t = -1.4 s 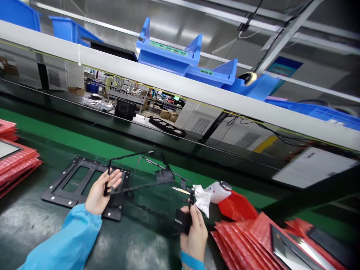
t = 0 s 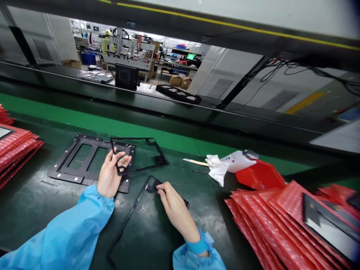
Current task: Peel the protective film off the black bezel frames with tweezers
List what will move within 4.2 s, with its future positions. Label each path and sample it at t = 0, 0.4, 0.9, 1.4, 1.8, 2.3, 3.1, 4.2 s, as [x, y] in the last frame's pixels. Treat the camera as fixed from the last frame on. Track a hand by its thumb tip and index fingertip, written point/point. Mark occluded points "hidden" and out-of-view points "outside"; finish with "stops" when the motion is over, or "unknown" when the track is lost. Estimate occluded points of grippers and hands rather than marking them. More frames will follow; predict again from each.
black bezel frame: [138, 155] [151, 158] [156, 160] [156, 160] [156, 158] [155, 158] [162, 157] [164, 163]
left hand: [116, 154]/[116, 149] [134, 163]/[134, 157] [141, 167]/[143, 167] [141, 166]/[141, 168] [142, 167]/[141, 170] [144, 168]/[142, 172] [149, 182]/[148, 178] [144, 187]/[145, 184]
right hand: [160, 189]/[157, 190] [153, 192]/[152, 189] [150, 192]/[146, 192] [148, 192]/[146, 196] [148, 191]/[147, 196] [147, 192]/[149, 198] [147, 196]/[148, 201] [145, 202]/[148, 208]

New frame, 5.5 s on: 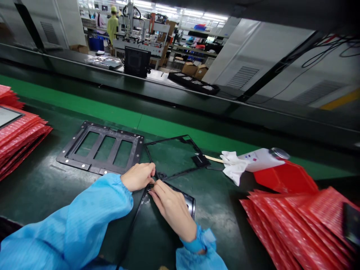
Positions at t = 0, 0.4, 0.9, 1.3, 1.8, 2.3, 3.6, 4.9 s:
right hand: [153, 190]/[153, 196] [151, 191]/[152, 196] [151, 195]/[155, 202] [153, 200]/[155, 205] [152, 195]/[152, 199] [151, 195]/[151, 201] [152, 195]/[152, 201] [157, 195]/[156, 197]

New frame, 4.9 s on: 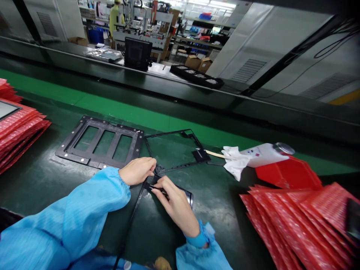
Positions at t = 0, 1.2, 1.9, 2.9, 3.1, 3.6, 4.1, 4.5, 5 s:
left hand: [152, 172]/[152, 171] [148, 174]/[150, 167] [150, 180]/[151, 177] [150, 177]/[153, 176] [150, 177]/[153, 176] [149, 177]/[152, 176] [149, 178]/[153, 174] stops
right hand: [156, 189]/[155, 191] [155, 190]/[153, 191] [154, 189]/[152, 194] [156, 188]/[154, 194] [155, 188]/[154, 194] [155, 189]/[154, 194] [154, 190]/[154, 197] stops

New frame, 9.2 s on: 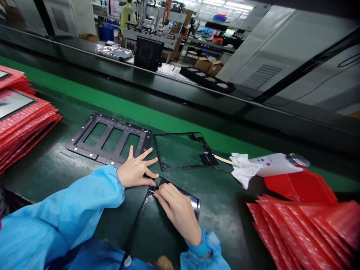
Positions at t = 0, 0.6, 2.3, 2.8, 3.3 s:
right hand: [157, 193]/[157, 199] [160, 197]/[160, 200] [173, 239]/[175, 248] unknown

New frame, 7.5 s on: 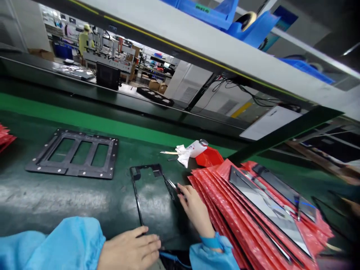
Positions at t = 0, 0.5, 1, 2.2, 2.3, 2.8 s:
left hand: [154, 269]/[159, 256] [127, 198]/[136, 196] [137, 179]/[142, 175] stops
right hand: [182, 193]/[178, 185] [164, 189]/[159, 181] [135, 195]/[136, 197] unknown

